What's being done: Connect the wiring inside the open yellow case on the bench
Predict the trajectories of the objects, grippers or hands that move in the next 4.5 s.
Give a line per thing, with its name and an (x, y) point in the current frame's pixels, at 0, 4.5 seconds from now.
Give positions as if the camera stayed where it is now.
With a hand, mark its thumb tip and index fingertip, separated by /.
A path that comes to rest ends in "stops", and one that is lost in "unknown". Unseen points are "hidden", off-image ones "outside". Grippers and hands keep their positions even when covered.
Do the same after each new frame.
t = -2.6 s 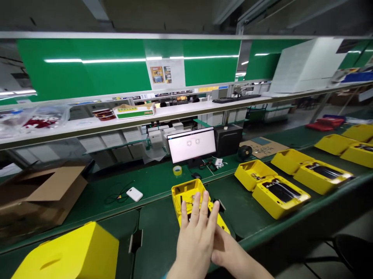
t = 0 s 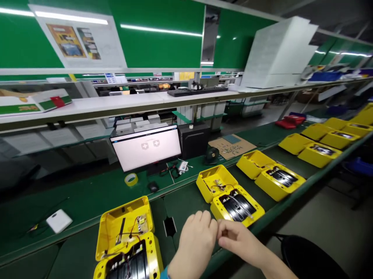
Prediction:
red and black wire with connector: (131, 236) (118, 268)
right hand: (217, 241)/(220, 242) (96, 273)/(93, 277)

